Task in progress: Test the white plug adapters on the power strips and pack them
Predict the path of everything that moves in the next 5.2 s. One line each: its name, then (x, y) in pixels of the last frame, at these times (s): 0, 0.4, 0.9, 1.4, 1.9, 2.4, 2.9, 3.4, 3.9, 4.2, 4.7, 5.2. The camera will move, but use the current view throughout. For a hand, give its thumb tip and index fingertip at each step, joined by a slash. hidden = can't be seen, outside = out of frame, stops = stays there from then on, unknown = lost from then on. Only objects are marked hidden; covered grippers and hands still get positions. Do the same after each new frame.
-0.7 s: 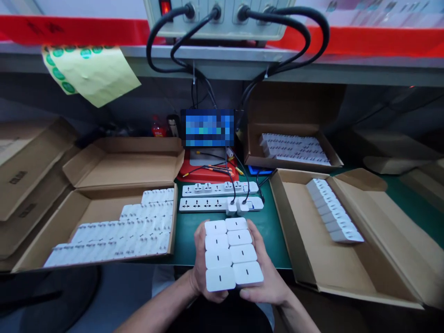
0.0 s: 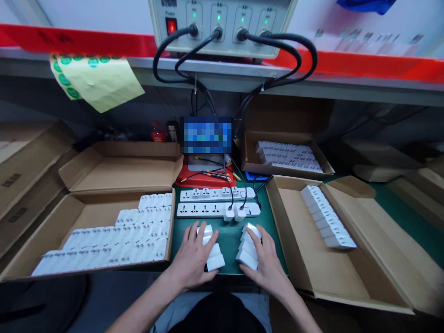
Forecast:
white plug adapter: (215, 263) (218, 270) (182, 213) (183, 209) (187, 211) (191, 212) (194, 216) stops
white plug adapter: (248, 261) (243, 267) (220, 213) (211, 212) (208, 213) (205, 215) stops
thin black test cable: (231, 194) (231, 194) (231, 194) (231, 194) (231, 194) (231, 194) (231, 194) (231, 189) (192, 191) (191, 189) (194, 189) (195, 192)
thin black test cable: (246, 192) (246, 192) (246, 192) (246, 192) (246, 192) (246, 192) (245, 193) (252, 191) (220, 191) (214, 188) (213, 187) (212, 191)
left hand: (211, 270)/(219, 234) (223, 284)/(228, 277) (191, 217)/(193, 201) (195, 208)/(196, 196) (192, 206)/(195, 196) (191, 217)/(192, 205) (201, 222)/(202, 202) (234, 208)/(235, 206) (197, 201)/(196, 208) (197, 204)/(196, 210) (197, 206)/(197, 210) (199, 207)/(197, 202)
right hand: (247, 264)/(245, 233) (248, 273)/(236, 265) (226, 216)/(220, 207) (224, 216)/(212, 214) (215, 217)/(203, 205) (249, 214)/(243, 207) (240, 208)/(240, 209) (244, 204)/(245, 208) (215, 207)/(213, 212) (211, 206)/(210, 211) (210, 209)/(211, 213) (238, 217)/(223, 211)

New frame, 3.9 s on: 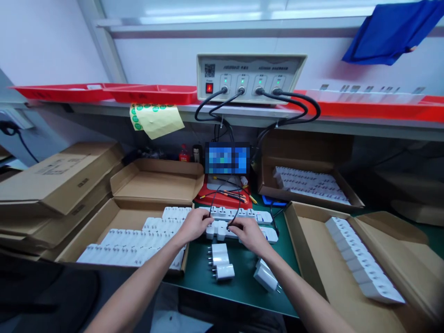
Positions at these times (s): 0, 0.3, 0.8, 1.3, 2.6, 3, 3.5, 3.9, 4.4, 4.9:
white plug adapter: (225, 272) (225, 272) (225, 272) (225, 272) (225, 272) (228, 270) (227, 273) (232, 236) (242, 233) (243, 232)
white plug adapter: (270, 258) (270, 258) (270, 258) (270, 258) (275, 260) (270, 234) (261, 239) (255, 236) (253, 233) (251, 233)
left hand: (212, 219)/(211, 225) (212, 221)/(211, 228) (213, 223)/(212, 228) (214, 224)/(213, 220) (152, 211)/(147, 221) (223, 275)/(230, 256) (227, 266)/(227, 257) (233, 251)/(229, 229) (237, 229)/(236, 231) (237, 242)/(247, 229)
right hand: (229, 227)/(228, 232) (226, 226)/(224, 231) (225, 229)/(225, 233) (254, 243)/(238, 233) (269, 257)/(267, 257) (273, 238)/(269, 223) (266, 246)/(260, 243) (261, 247)/(253, 245) (252, 245)/(245, 224) (252, 245)/(242, 224)

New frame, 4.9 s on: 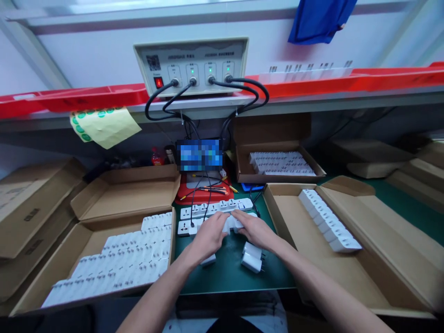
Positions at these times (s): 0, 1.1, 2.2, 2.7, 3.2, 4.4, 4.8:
white plug adapter: (193, 230) (193, 230) (193, 230) (193, 230) hidden (144, 217) hidden
thin black test cable: (191, 207) (193, 206) (222, 202) (229, 198) (225, 202) stops
thin black test cable: (207, 205) (207, 204) (239, 200) stops
left hand: (225, 235)/(232, 220) (196, 224)/(197, 222) (231, 217)/(230, 222) (233, 224)/(235, 221) (216, 234)/(214, 217) (146, 217)/(145, 215) (148, 214)/(146, 223)
right hand: (241, 233)/(229, 216) (208, 224)/(208, 224) (242, 219)/(246, 225) (243, 219)/(247, 226) (231, 228)/(228, 224) unknown

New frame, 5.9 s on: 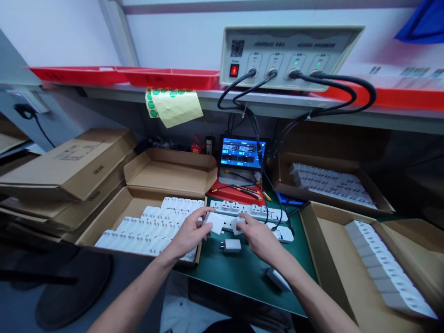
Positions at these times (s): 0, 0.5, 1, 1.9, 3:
white plug adapter: (214, 223) (212, 215) (223, 223) stops
thin black test cable: (266, 205) (266, 205) (266, 205) (262, 206) (224, 200)
thin black test cable: (281, 210) (281, 210) (281, 210) (277, 212) (244, 206)
left hand: (213, 226)/(215, 213) (216, 216)/(216, 217) (221, 232)/(229, 219) (261, 229)/(261, 226) (223, 216)/(222, 222)
right hand: (250, 236)/(238, 232) (240, 235)/(229, 224) (256, 232)/(252, 225) (270, 229)/(270, 233) (237, 222)/(235, 226)

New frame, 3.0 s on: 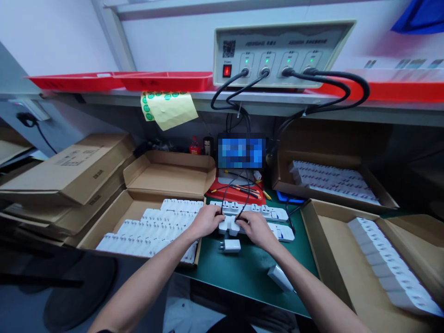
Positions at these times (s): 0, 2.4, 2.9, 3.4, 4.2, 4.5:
white plug adapter: (232, 246) (232, 246) (232, 246) (232, 246) (247, 241) (250, 230)
white plug adapter: (280, 278) hidden hidden hidden (270, 232) (263, 231)
left hand: (224, 217)/(223, 222) (132, 219)/(128, 224) (135, 220)/(133, 218) (152, 217)/(151, 208) (242, 237)/(245, 226) (252, 243)/(250, 224)

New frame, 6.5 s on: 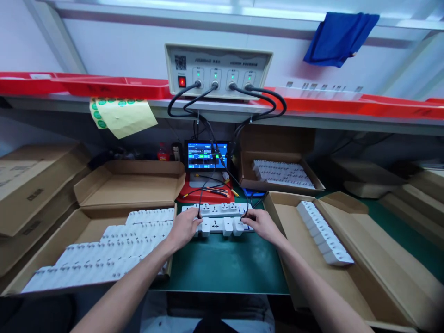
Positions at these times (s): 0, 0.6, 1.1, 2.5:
thin black test cable: (201, 201) (224, 202) (227, 203) (231, 207)
left hand: (198, 221)/(200, 224) (228, 219)/(227, 226) (231, 221)/(229, 225) (214, 240)/(209, 210)
right hand: (241, 217)/(242, 222) (241, 223)/(241, 227) (242, 224)/(244, 228) (216, 238)/(203, 229)

